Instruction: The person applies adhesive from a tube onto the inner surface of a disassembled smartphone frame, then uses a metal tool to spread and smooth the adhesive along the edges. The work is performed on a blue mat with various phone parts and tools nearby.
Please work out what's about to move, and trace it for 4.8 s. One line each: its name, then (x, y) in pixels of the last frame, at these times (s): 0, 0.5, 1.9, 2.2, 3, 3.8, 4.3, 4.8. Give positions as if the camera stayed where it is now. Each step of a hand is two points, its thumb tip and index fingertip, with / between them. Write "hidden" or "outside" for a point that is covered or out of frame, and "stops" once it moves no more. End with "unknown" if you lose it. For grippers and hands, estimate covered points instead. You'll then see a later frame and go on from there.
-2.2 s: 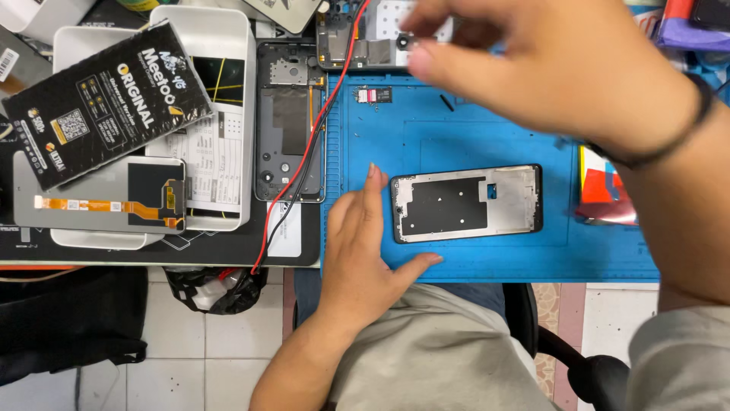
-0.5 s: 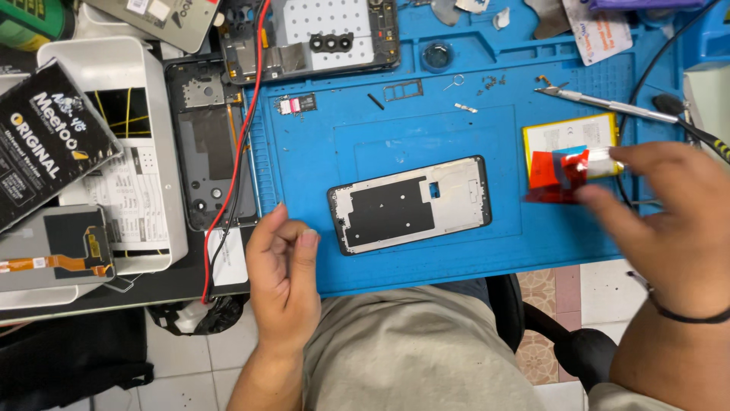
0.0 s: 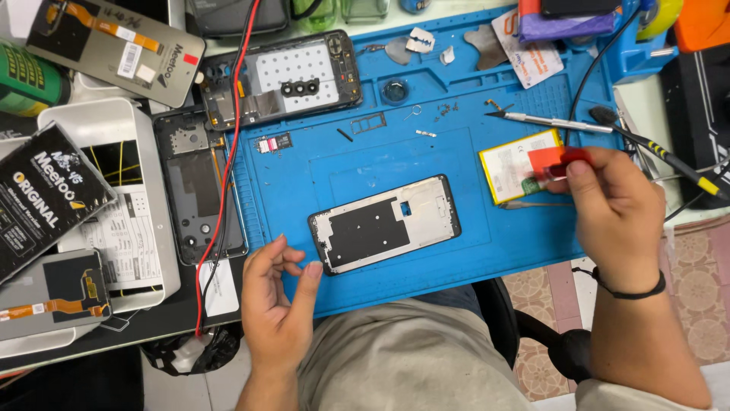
silver and yellow adhesive tube: hidden hidden hidden (562, 133) (491, 284) (482, 271) (496, 315) (488, 295)
small white tube cap: hidden hidden hidden (567, 235) (402, 300) (392, 306) (390, 332) (399, 331)
red plastic battery film: (557, 163) (516, 164) (539, 157) stops
left hand: (317, 272)/(285, 238) (318, 270)/(283, 238) (293, 267)/(289, 262) (366, 296)/(347, 269) (403, 309)/(393, 286) (403, 321)/(397, 290) (404, 344)/(401, 341) (409, 348)/(397, 331)
right hand: (569, 162)/(565, 154) (523, 194)/(526, 168) unknown

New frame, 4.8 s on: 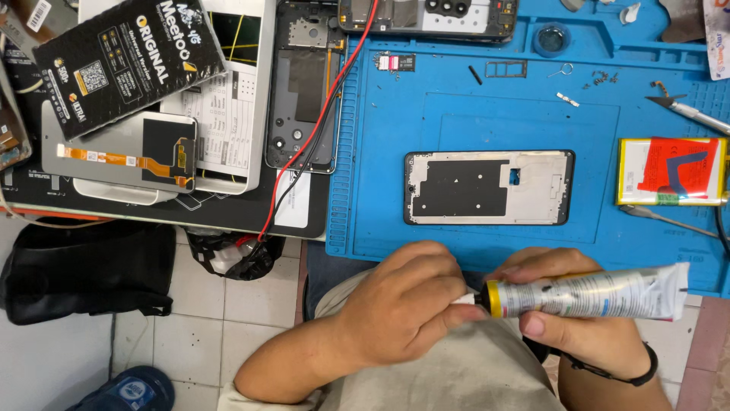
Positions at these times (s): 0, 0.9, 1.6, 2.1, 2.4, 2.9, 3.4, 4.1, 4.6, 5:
silver and yellow adhesive tube: (584, 296) (651, 190) (665, 118) (670, 111) (661, 108) (655, 105) (639, 115) (574, 140) (720, 101) (723, 101)
small white tube cap: (464, 299) (445, 154) (475, 236) (490, 255) (498, 265) (312, 161) (305, 183) (307, 192) stops
left hand: (475, 320)/(465, 299) (400, 212)/(350, 131) (473, 238)/(510, 184) (481, 277)/(492, 255) (482, 287)/(494, 273) (306, 170)/(306, 148) (307, 203)/(299, 185) (437, 243)/(386, 144) (443, 247)/(393, 144) (447, 248)/(397, 146)
right hand: (523, 328)/(517, 287) (629, 211)/(603, 195) (634, 128)/(625, 126) (645, 122)/(637, 121) (648, 118)/(634, 120) (649, 118)/(639, 119) (622, 133)/(613, 131) (560, 159)/(537, 153) (714, 109)/(680, 115) (673, 109)/(652, 110)

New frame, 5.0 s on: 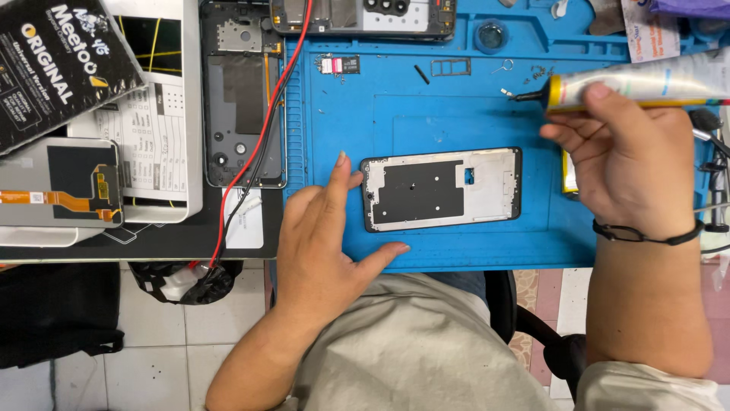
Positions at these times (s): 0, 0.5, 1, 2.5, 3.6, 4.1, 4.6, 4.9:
silver and yellow adhesive tube: (641, 87) (575, 119) (660, 114) (341, 252) (293, 228) stops
flat metal pick: outside outside outside outside outside (473, 49) (443, 123) (423, 173)
left hand: (403, 252)/(338, 153) (401, 254)/(337, 156) (402, 253)/(339, 157) (361, 275)/(359, 221) (336, 239)/(325, 200) (338, 242)/(327, 203) stops
right hand: (599, 96)/(581, 96) (531, 121)/(555, 109) (668, 134)/(639, 118) (486, 249)/(488, 223) outside unknown

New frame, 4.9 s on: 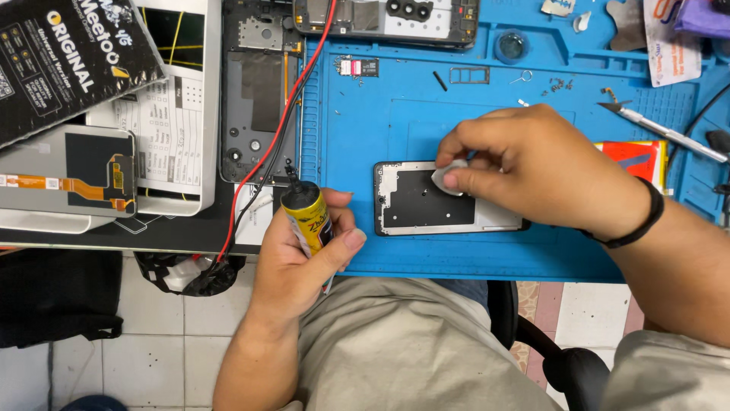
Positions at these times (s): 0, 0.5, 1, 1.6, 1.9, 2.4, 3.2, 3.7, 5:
flat metal pick: (448, 178) (433, 186) (432, 187) (450, 203) (494, 207) (435, 201) (441, 206) (424, 214) (434, 203)
right hand: (448, 179)/(444, 161) (439, 187)/(429, 171) (434, 187)/(429, 175) (470, 193)/(454, 184) (516, 202)/(504, 185) (446, 198)/(444, 184) (460, 194)/(452, 184) (436, 209)/(440, 200) (445, 196)/(452, 190)

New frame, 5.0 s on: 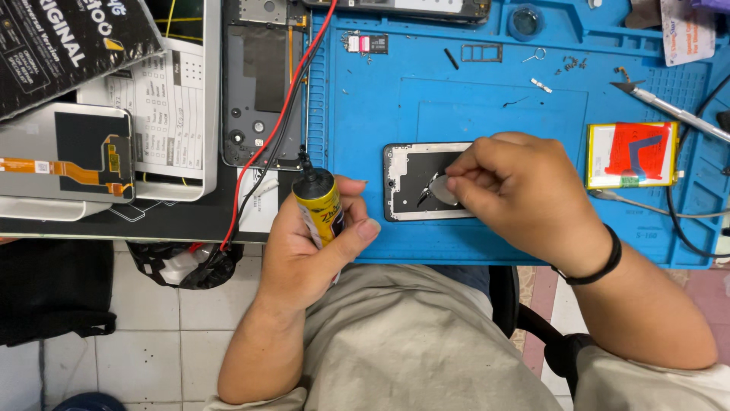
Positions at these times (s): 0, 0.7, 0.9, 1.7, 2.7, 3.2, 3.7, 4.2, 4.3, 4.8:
silver and yellow adhesive tube: (322, 211) (317, 213) (317, 213) (322, 215) (570, 174) (663, 111) outside outside outside outside
flat metal pick: (445, 190) (581, 183) (604, 124) outside hidden hidden hidden hidden hidden hidden
left hand: (371, 232)/(359, 190) (362, 229)/(352, 189) (362, 228)/(351, 188) (341, 227)/(351, 182) (407, 276)/(339, 175) (409, 246)/(353, 159) (412, 238)/(372, 166) (408, 232)/(371, 172) stops
right hand: (456, 183)/(462, 176) (604, 199)/(623, 184) (625, 136)/(647, 121) outside (537, 190)/(522, 169) (664, 127)/(615, 133) outside outside outside outside

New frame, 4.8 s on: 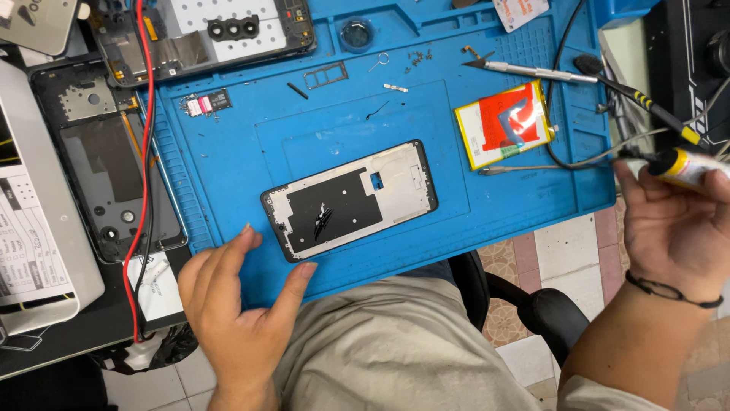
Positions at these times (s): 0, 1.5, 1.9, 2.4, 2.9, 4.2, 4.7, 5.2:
silver and yellow adhesive tube: (698, 171) (695, 215) (561, 202) (363, 181) (352, 191) (383, 221) (375, 225) (373, 224)
left hand: (308, 267)/(250, 232) (310, 267)/(258, 237) (328, 280)/(239, 229) (325, 292)/(222, 226) (322, 291)/(218, 229) stops
right hand: (714, 185)/(691, 178) (712, 230)/(700, 222) (558, 222)/(537, 194) (330, 239)/(331, 202) (324, 246)/(321, 207) (336, 248)/(359, 208) (331, 253)/(352, 217) (328, 249)/(353, 213)

